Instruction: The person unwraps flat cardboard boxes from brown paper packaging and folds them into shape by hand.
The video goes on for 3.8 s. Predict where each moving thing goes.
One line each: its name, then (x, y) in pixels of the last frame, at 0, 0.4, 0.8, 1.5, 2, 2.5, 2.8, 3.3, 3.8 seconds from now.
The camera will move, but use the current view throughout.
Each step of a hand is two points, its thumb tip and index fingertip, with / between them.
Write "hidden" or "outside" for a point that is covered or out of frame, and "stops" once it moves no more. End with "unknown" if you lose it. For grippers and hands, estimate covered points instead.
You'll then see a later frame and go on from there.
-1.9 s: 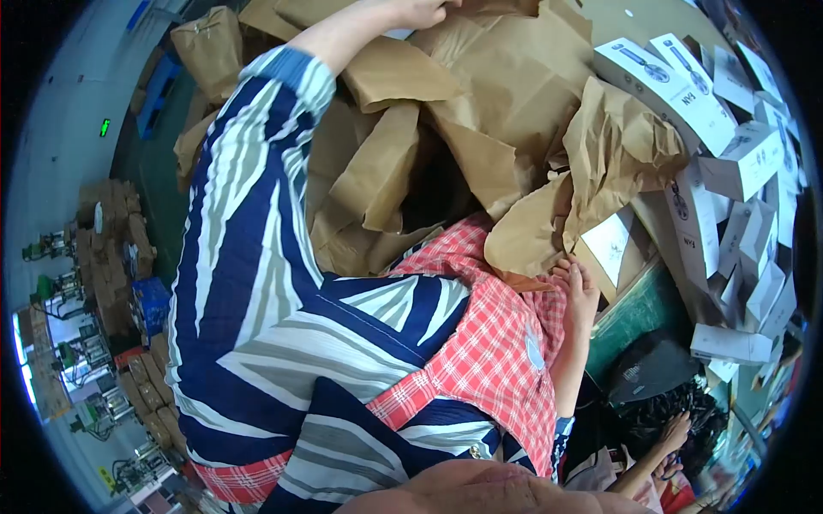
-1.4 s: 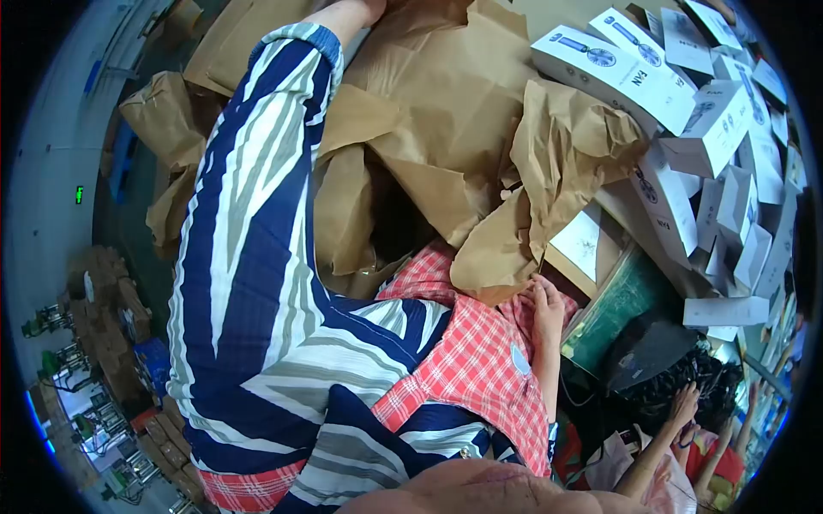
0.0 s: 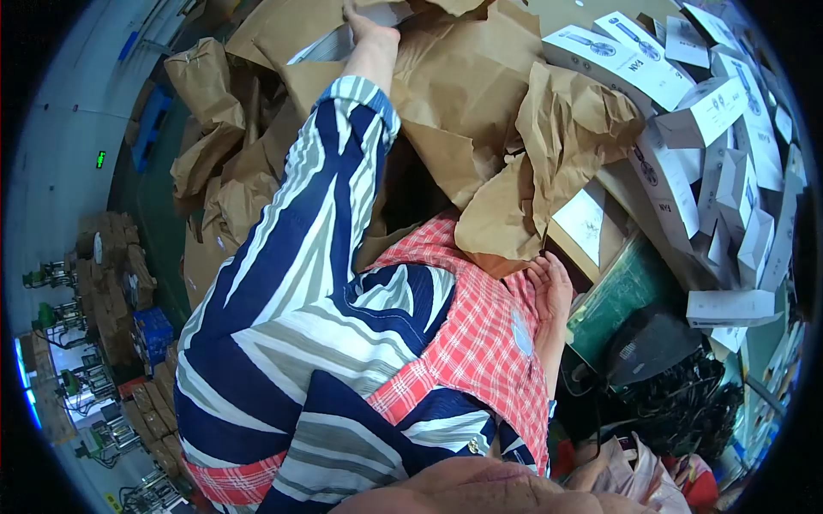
brown paper wrapping: (341, 32) (331, 52) (332, 66) (345, 43) (335, 48) (319, 77) (320, 76) (328, 63) (374, 62)
stack of flat white fan boxes: (337, 41) (330, 54) (343, 57) (373, 48) (371, 49) (367, 70) (369, 71) (384, 46) (403, 86)
left hand: (345, 5)/(366, 4) (336, 21)/(357, 29) (359, 32)/(375, 34) (376, 41)/(392, 45) (368, 33)/(383, 38) (340, 78)/(369, 77) (341, 81)/(373, 82) (363, 47)/(402, 57) (362, 89)/(388, 81)
right hand: (555, 263)/(548, 255) (541, 259)/(537, 253) (488, 163)/(486, 161) outside outside outside (397, 7)/(408, 22) outside/(435, 8) (473, 66)/(483, 58)

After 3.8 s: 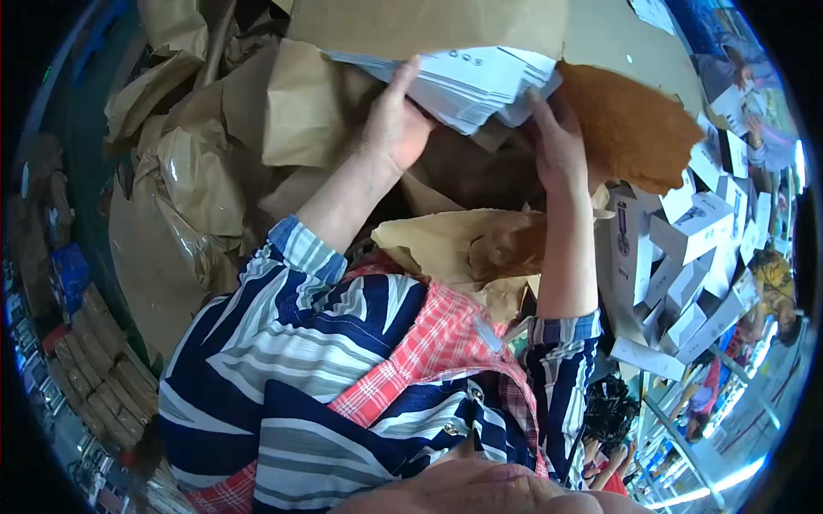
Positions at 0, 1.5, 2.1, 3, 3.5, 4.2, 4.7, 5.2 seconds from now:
brown paper wrapping: (424, 23) outside (335, 81) (335, 81) (335, 81) (454, 3) outside outside
stack of flat white fan boxes: (463, 80) (462, 48) (465, 57) (460, 65) (457, 57) (452, 78) (454, 80) (478, 146)
left hand: (410, 58)/(433, 54) (453, 63)/(454, 57) (433, 54)/(441, 55) (428, 62)/(441, 60) (403, 41)/(432, 42) (400, 63)/(412, 61) (391, 70)/(407, 69) (401, 167)/(412, 142)
right hand: (540, 93)/(544, 81) outside (589, 135)/(573, 118) (518, 145)/(501, 135) (524, 145)/(508, 135) (577, 78)/(581, 50) (580, 62)/(586, 41) (595, 29)/(593, 25)

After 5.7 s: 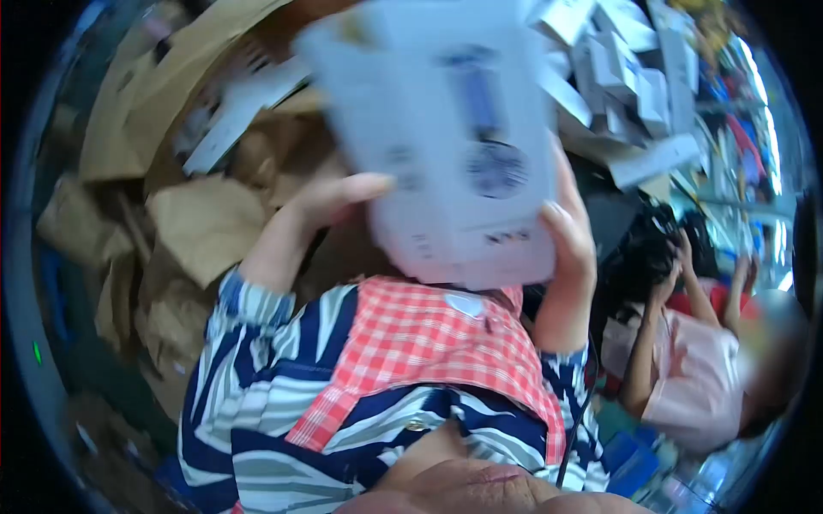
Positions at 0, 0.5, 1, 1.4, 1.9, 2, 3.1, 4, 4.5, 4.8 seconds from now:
stack of flat white fan boxes: (450, 141) (503, 185) (533, 201) (550, 220) (649, 208) stops
white fan box: hidden hidden (496, 179) (503, 189) (516, 226) (506, 214) (502, 235) (666, 70) stops
white fan box: hidden hidden hidden hidden hidden hidden hidden (507, 183) (484, 210) (489, 197)
left hand: (380, 189)/(405, 152) (481, 181)/(475, 143) (532, 126)/(525, 104) (542, 156)/(531, 106) (568, 171)/(576, 164) (574, 175)/(589, 167) (541, 206)/(551, 222) (552, 131)/(533, 89) (569, 171)/(559, 161) (581, 192)/(593, 170)
right hand: (538, 208)/(537, 131) (517, 215)/(516, 200) (560, 163)/(577, 154) (553, 185)/(596, 168) (606, 253)/(609, 221) (612, 222)/(624, 190) (562, 225)/(558, 200) (574, 164)/(580, 158) (593, 248)/(583, 227) (609, 217)/(606, 180)

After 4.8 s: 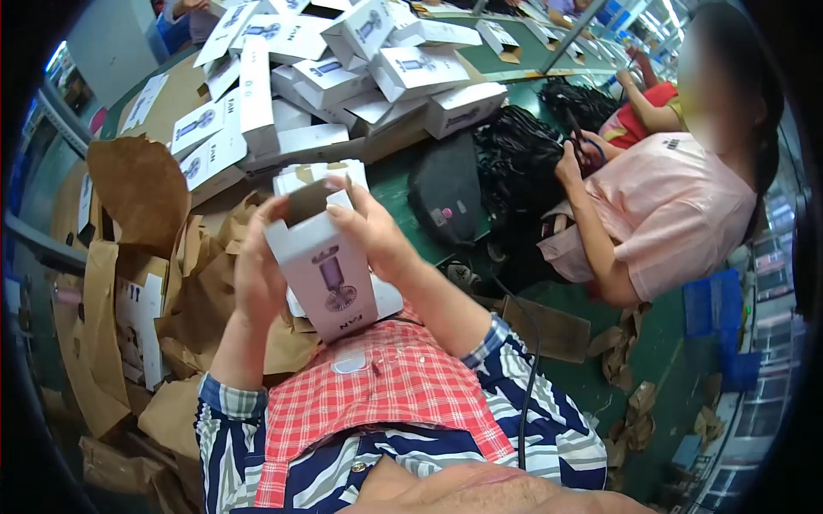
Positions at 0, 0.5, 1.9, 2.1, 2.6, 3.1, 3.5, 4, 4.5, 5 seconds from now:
white fan box: (324, 263) (337, 278) (240, 21) stops
white fan box: hidden hidden (343, 243) (328, 243) (325, 252) (328, 273) (337, 274) (344, 283) (277, 93) (271, 17)
left hand: (274, 233)/(291, 201) (298, 234)/(310, 199) (303, 186)/(276, 173) (290, 197)/(256, 185) (257, 206)/(247, 184) (282, 231)/(292, 195) (300, 229)/(312, 195) (311, 247)/(331, 250) (187, 209)/(190, 191) (313, 192)/(280, 176)
right hand: (329, 215)/(333, 184) (347, 218)/(331, 210) (356, 183)/(365, 175) (330, 199)/(347, 172) (328, 215)/(331, 178) (329, 212)/(319, 200) (349, 222)/(334, 215) (342, 250)/(331, 229) (376, 82)/(381, 64) (344, 193)/(357, 178)

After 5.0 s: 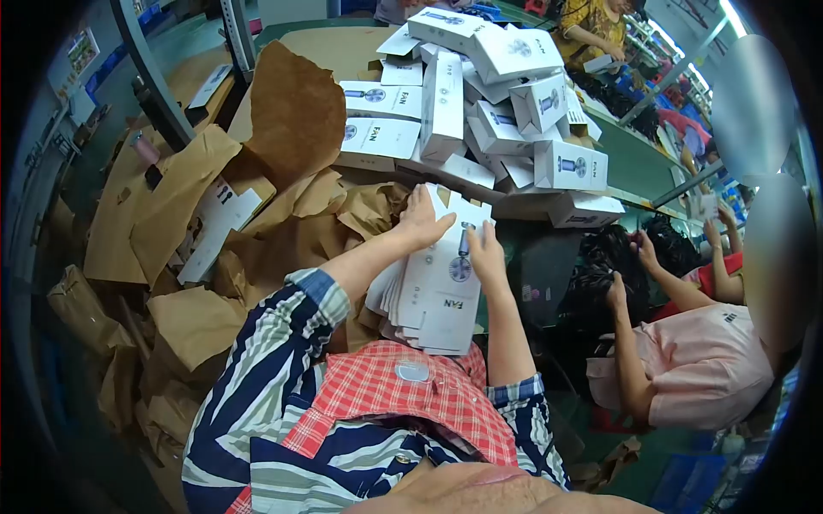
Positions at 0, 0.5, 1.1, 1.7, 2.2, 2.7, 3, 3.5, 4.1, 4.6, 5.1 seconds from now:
stack of flat white fan boxes: (422, 272) (422, 272) (422, 272) (422, 272) (422, 272) (443, 269) (433, 271) (429, 274) (457, 233) stops
white fan box: (444, 270) (448, 282) (458, 290) (456, 302) (460, 268) (500, 117) (529, 183) (573, 236) (522, 297) stops
white fan box: hidden hidden hidden hidden hidden (463, 275) (448, 275) (450, 278) (448, 273) (462, 273) (437, 276)
left hand: (448, 217)/(423, 186) (436, 222)/(443, 216) (425, 254)/(447, 219) (436, 253)/(449, 258) (383, 172)/(401, 179) (430, 205)/(421, 186) (447, 231)/(439, 205) (424, 227)/(420, 200) (433, 207)/(434, 195) (440, 206)/(449, 202) (433, 225)/(455, 206)
right hand: (472, 233)/(485, 226) (491, 265)/(485, 249) (493, 238)/(472, 225) (467, 272)/(457, 257) (497, 257)/(500, 215) (506, 236)/(510, 233) (466, 244)/(472, 228) (524, 258)/(527, 251) (497, 258)/(497, 238) (520, 258)/(499, 244) (481, 249)/(479, 226)

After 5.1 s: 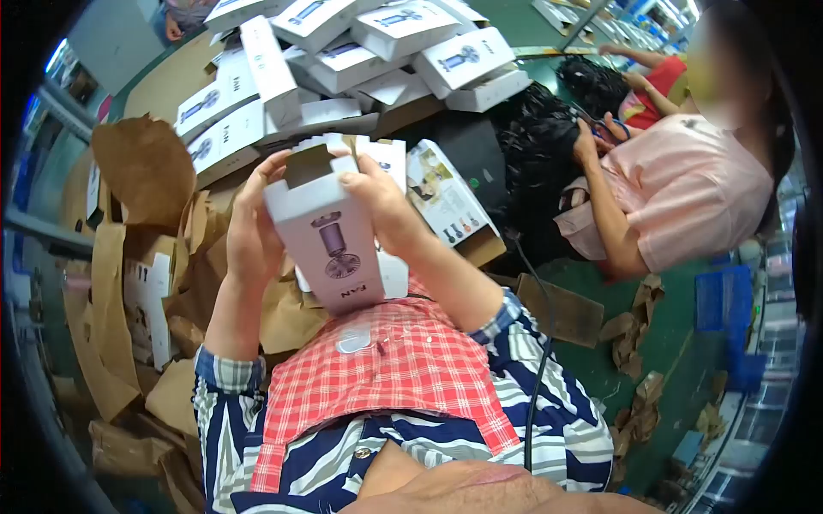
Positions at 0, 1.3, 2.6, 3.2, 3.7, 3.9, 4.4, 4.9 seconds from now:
white fan box: (325, 231) (343, 253) (329, 9) stops
white fan box: hidden hidden (363, 222) (334, 220) (325, 228) (315, 244) (313, 248) (326, 241)
left hand: (272, 192)/(291, 158) (277, 215)/(292, 197) (310, 178)/(281, 157) (273, 198)/(273, 184) (269, 179)/(243, 155) (266, 201)/(245, 169) (262, 211)/(256, 173) (288, 210)/(300, 169)
right hand: (342, 183)/(337, 160) (345, 235)/(318, 192) (349, 172)/(367, 136) (335, 188)/(345, 136) (349, 201)/(359, 161) (346, 220)/(340, 203) (346, 222)/(335, 207) (340, 179)/(341, 151)

